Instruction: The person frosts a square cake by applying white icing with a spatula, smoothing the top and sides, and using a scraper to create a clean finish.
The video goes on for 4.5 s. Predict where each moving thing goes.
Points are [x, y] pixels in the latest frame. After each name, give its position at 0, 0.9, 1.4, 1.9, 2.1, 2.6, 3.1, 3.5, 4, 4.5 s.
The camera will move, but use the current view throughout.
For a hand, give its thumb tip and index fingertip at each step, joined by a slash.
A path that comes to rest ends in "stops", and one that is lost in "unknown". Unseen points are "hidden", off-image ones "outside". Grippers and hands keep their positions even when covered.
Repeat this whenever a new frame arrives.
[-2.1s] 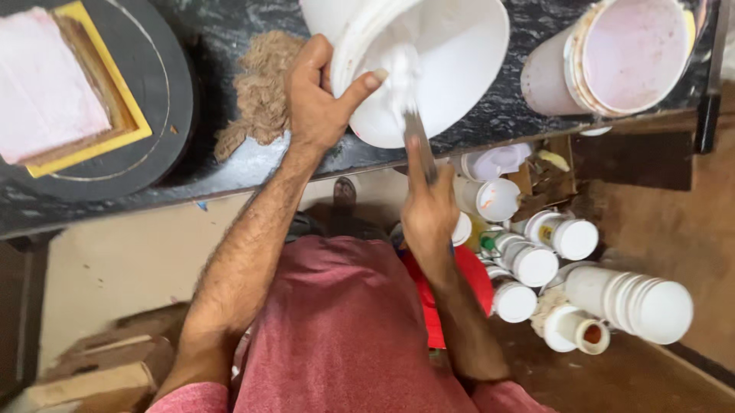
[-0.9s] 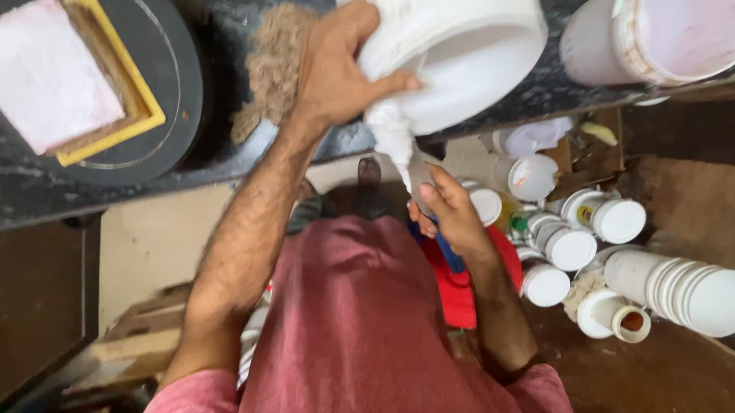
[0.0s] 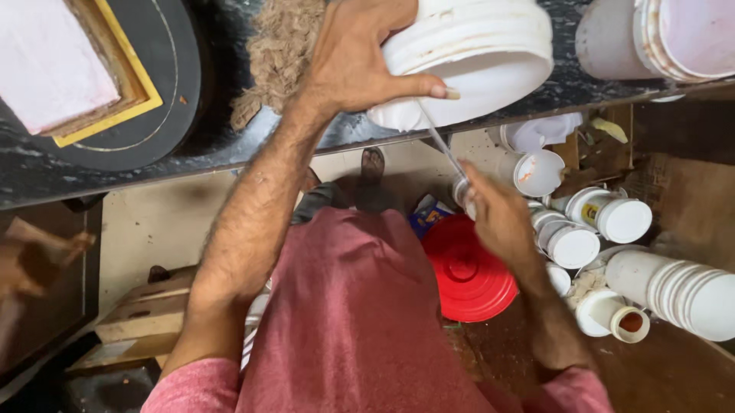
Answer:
icing spatula with blue handle: [457, 170] [261, 112] [130, 79] [150, 91] [136, 13] [177, 97] [190, 63] [158, 77] [166, 21] [133, 102]
large white icing bucket: [459, 52] outside stops
round black cake turntable: [83, 57] [0, 101] outside outside outside outside outside outside outside outside
square cake on yellow board: [57, 62] outside outside outside outside outside outside outside outside outside
left hand: [443, 90]/[403, 36] [172, 154]/[170, 135] [56, 98]/[72, 98] [34, 94]/[51, 91] [84, 128]/[100, 124] [43, 111]/[54, 108] [98, 127]/[109, 116] [87, 130]/[89, 123] [145, 143]/[151, 128] [94, 133]/[93, 124]
right hand: [481, 185]/[462, 153] [294, 158]/[272, 96] [178, 118]/[132, 87] [189, 123]/[151, 94] [190, 75]/[134, 39] [208, 129]/[179, 98] [223, 103]/[176, 70] [194, 119]/[162, 85] [210, 82]/[170, 41] [179, 138]/[138, 107]

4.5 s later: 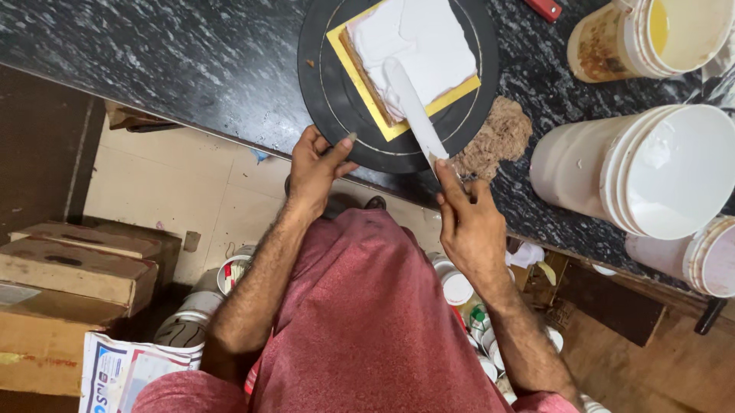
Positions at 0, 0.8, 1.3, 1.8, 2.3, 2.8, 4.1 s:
icing spatula with blue handle: [436, 156] [435, 149] [477, 152] [421, 161] [478, 149] [473, 163] [426, 151]
left hand: [348, 139]/[339, 128] [347, 139]/[341, 127] [374, 171]/[365, 151] [352, 142]/[349, 139] [339, 138]/[335, 134] [364, 155]/[359, 148] [360, 171]/[351, 138]
right hand: [447, 197]/[445, 165] [443, 192]/[445, 160] [477, 193]/[486, 165] [430, 200]/[431, 168] [476, 191]/[486, 161] [467, 196]/[466, 164] [441, 193]/[441, 161]

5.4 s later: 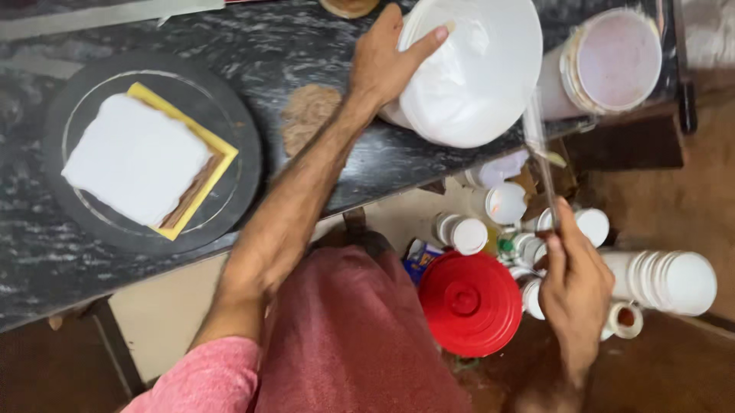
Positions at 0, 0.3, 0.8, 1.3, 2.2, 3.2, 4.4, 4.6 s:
icing spatula with blue handle: [548, 189] [494, 172] [459, 186] [501, 245] [505, 195] [55, 55] [65, 94] [22, 42]
large white icing bucket: [462, 69] [456, 94] [446, 91] [447, 98] [429, 46] stops
round black cake turntable: [152, 154] [152, 154] [152, 154] [152, 154] [152, 154] [100, 69] [121, 57] [137, 58]
square cake on yellow board: [142, 158] [142, 158] [142, 158] [142, 158] [142, 158] [87, 71] [117, 58] [137, 61]
left hand: [439, 30]/[398, 38] [463, 125]/[428, 76] [442, 115]/[388, 101] [439, 121]/[390, 98] [337, 141]/[338, 128] [127, 140]/[133, 135] [128, 130]/[137, 134] [125, 123]/[139, 126]
right hand: [553, 230]/[565, 191] [494, 187]/[475, 158] [454, 202]/[450, 178] [507, 272]/[492, 236] [521, 218]/[498, 206] [14, 34]/[33, 42] [29, 84]/[55, 97] [35, 67]/[52, 77]

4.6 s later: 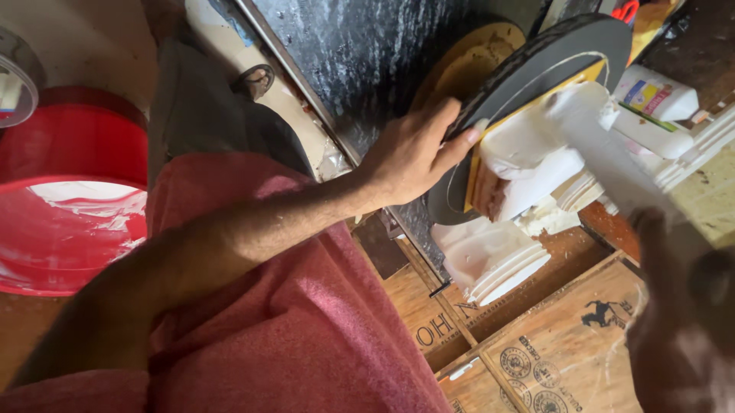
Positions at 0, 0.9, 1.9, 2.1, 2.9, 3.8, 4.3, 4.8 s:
icing spatula with blue handle: [643, 201] [564, 351] [485, 315] [509, 290] [464, 311] [647, 269] [733, 138] [688, 173]
large white icing bucket: [491, 258] [491, 258] [540, 258] [533, 257] [530, 261] [552, 234] stops
round black cake turntable: [531, 117] [591, 177] [591, 177] [591, 177] [591, 177] [600, 107] [609, 95] [603, 97]
square cake on yellow board: [540, 149] [615, 195] [615, 195] [615, 195] [615, 195] [631, 118] [631, 113] [632, 108]
left hand: [474, 135]/[458, 128] [448, 202]/[445, 195] [544, 294]/[554, 277] [545, 289]/[550, 274] [539, 308]/[554, 286] [499, 160]/[493, 135] [535, 135]/[520, 119] [536, 142]/[520, 123]
right hand: [639, 280]/[605, 226] [556, 369]/[553, 350] [491, 318]/[491, 299] [489, 302]/[506, 293] [463, 327]/[471, 307] [650, 306]/[659, 279] outside outside/[704, 181]

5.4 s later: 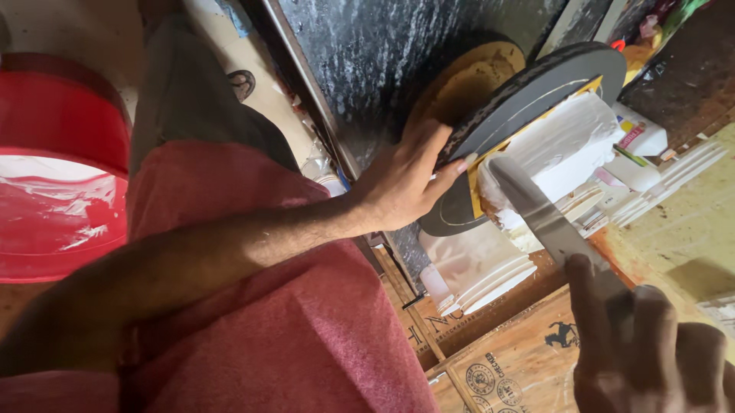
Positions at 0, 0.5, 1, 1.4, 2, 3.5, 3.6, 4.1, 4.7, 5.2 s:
icing spatula with blue handle: [574, 250] [573, 254] [533, 293] [493, 331] [456, 365] [416, 322] [418, 331] [480, 335] [652, 176] [667, 164]
large white icing bucket: [477, 266] [477, 266] [477, 266] [477, 266] [486, 281] [487, 270] [490, 264] [496, 240] stops
round black cake turntable: [523, 138] [520, 144] [550, 151] [471, 108] [471, 108] [471, 108] [471, 108] [491, 117] [540, 89] [552, 103]
square cake on yellow board: [549, 156] [546, 164] [565, 159] [501, 135] [501, 135] [501, 135] [501, 135] [532, 136] [568, 115] [572, 125]
left hand: [459, 167]/[447, 142] [478, 139]/[470, 118] [498, 131]/[499, 77] [376, 201]/[344, 172] [512, 309]/[514, 287] [500, 327]/[515, 308] [512, 313]/[510, 292] [437, 228]/[441, 202] [467, 129]/[452, 99] [484, 142]/[471, 108]
right hand: [623, 310]/[581, 257] [606, 310]/[579, 262] [539, 333]/[533, 308] [478, 327]/[497, 321] [438, 381]/[458, 371] [411, 340]/[422, 320] [414, 349]/[420, 326] [473, 354]/[480, 332] [674, 232]/[663, 188] [684, 231]/[666, 189]

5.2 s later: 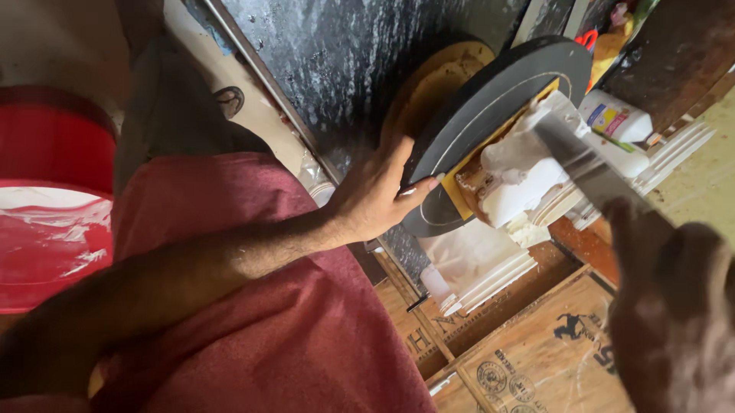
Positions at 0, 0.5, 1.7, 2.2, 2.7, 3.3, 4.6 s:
icing spatula with blue handle: [614, 195] [574, 237] [506, 300] [455, 357] [471, 345] [452, 316] [484, 343]
large white icing bucket: [477, 264] [477, 264] [477, 264] [477, 264] [488, 276] [499, 287] [524, 267]
round black cake turntable: [496, 135] [501, 145] [495, 159] [493, 151] [493, 151] [493, 151] [525, 141]
square cake on yellow board: [517, 158] [527, 172] [520, 182] [524, 178] [524, 178] [524, 178] [558, 167]
left hand: [433, 179]/[415, 146] [438, 189]/[420, 161] [469, 118]/[454, 86] [440, 283]/[427, 274] [515, 325]/[528, 308] [527, 317]/[527, 303] [462, 242]/[468, 213]
right hand: [640, 264]/[615, 221] [620, 299]/[591, 254] [546, 357]/[525, 318] [456, 364]/[450, 356] [457, 364]/[472, 351] [434, 327]/[456, 321] [479, 359]/[486, 333]

